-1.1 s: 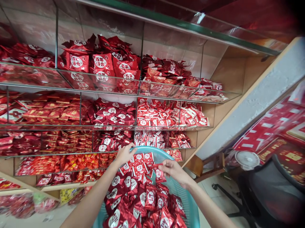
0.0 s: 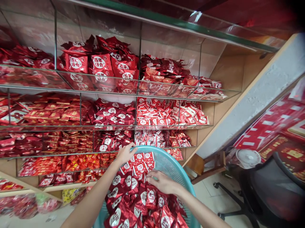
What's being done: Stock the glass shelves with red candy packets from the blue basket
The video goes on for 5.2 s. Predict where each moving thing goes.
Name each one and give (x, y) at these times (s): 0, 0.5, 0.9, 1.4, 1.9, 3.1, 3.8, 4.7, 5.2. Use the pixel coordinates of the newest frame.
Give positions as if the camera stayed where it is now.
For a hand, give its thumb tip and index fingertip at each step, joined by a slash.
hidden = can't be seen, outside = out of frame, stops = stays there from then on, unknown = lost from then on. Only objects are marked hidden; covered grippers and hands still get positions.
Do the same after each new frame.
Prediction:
blue plastic basket: (147, 196) (147, 196) (147, 197) (147, 197) (147, 197) (146, 194) (147, 188) (141, 190) (145, 188)
small red and white candy packet: hidden hidden hidden hidden hidden hidden hidden (149, 118) (131, 162)
right hand: (148, 179)/(145, 181) (148, 199)/(144, 190) (144, 210)/(143, 190) (153, 182)/(150, 174) (154, 189)/(155, 181) (146, 179)/(147, 184) (153, 135)/(151, 138) (156, 120)/(156, 123) (135, 158)/(138, 161)

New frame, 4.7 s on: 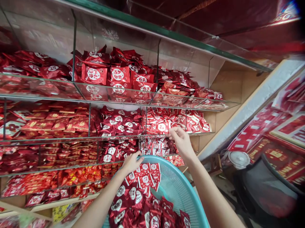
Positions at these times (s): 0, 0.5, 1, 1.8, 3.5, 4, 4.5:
blue plastic basket: (153, 203) (158, 200) (155, 196) (154, 195) stops
small red and white candy packet: (162, 127) (141, 172) hidden hidden hidden hidden hidden
right hand: (171, 130)/(169, 132) (146, 169)/(148, 171) (146, 161)/(148, 165) (173, 127)/(169, 125) unknown

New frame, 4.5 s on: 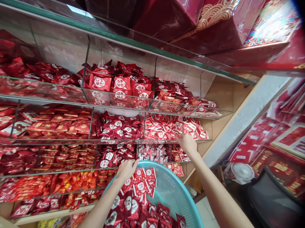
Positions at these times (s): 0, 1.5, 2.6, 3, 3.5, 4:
small red and white candy packet: (176, 136) (149, 169) hidden hidden hidden hidden
right hand: (177, 137)/(179, 139) (152, 164)/(156, 169) (157, 135)/(163, 131) (159, 135)/(163, 131) (158, 136)/(163, 133) (156, 136)/(160, 133)

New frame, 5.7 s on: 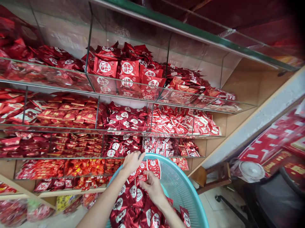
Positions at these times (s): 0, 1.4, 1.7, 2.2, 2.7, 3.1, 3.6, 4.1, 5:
blue plastic basket: (154, 201) (155, 197) (155, 198) (155, 197) (155, 196) (154, 196) (154, 195) (154, 194) (154, 198)
small red and white candy packet: hidden hidden hidden (165, 127) (149, 162) (148, 163) hidden hidden hidden
left hand: (144, 153)/(141, 156) (144, 153)/(141, 156) (144, 153)/(141, 157) (143, 151)/(140, 159) (142, 151)/(140, 159) (142, 151)/(141, 158) (142, 151)/(140, 158) (142, 151)/(140, 158) (139, 149)/(140, 159)
right hand: (141, 181)/(142, 174) (156, 125)/(165, 122) (155, 126)/(164, 122) (167, 125)/(171, 127) (152, 164)/(150, 159) (150, 164)/(148, 160) (152, 158)/(150, 153) (161, 128)/(162, 125) (174, 130)/(172, 131)

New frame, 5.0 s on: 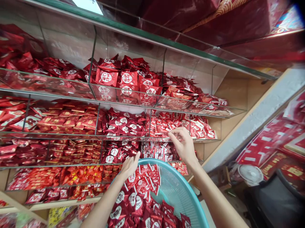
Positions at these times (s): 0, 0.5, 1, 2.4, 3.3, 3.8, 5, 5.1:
small red and white candy packet: (167, 134) (144, 174) (134, 182) (135, 186) hidden hidden hidden hidden
small red and white candy packet: hidden hidden hidden hidden (156, 131) hidden (162, 192) (161, 193)
right hand: (171, 134)/(170, 135) (149, 167)/(151, 170) (138, 174)/(139, 176) (139, 191)/(136, 185) (155, 133)/(162, 132) unknown

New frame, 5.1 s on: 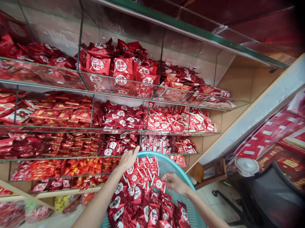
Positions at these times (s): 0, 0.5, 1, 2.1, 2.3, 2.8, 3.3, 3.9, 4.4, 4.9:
small red and white candy packet: (158, 184) (154, 180) (155, 182) (155, 182) (155, 182) (154, 182) (152, 181) hidden hidden hidden
right hand: (163, 184)/(163, 182) (159, 180)/(158, 178) (161, 182)/(159, 180) (160, 181)/(161, 182) (160, 180)/(161, 180) (157, 179)/(160, 181) (153, 178)/(157, 180) (166, 146)/(168, 151) (161, 127)/(168, 123) (169, 123)/(173, 118)

